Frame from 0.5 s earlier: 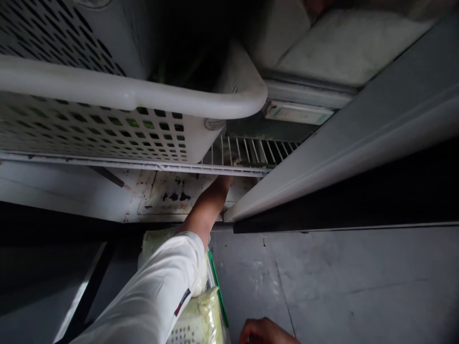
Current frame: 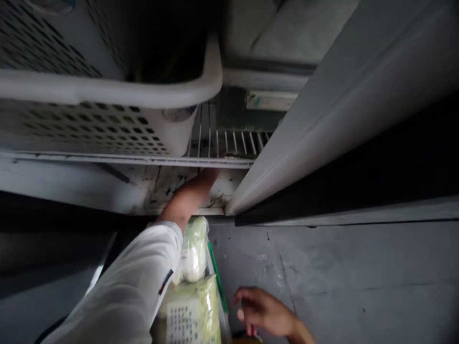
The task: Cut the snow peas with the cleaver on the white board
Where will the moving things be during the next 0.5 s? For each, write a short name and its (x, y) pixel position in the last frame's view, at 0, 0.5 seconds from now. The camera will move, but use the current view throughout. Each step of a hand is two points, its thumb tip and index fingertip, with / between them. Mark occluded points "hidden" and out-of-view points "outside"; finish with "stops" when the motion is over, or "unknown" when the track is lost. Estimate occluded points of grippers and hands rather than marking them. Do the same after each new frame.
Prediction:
right hand: (235, 317)/(231, 311) (221, 282)/(218, 282)

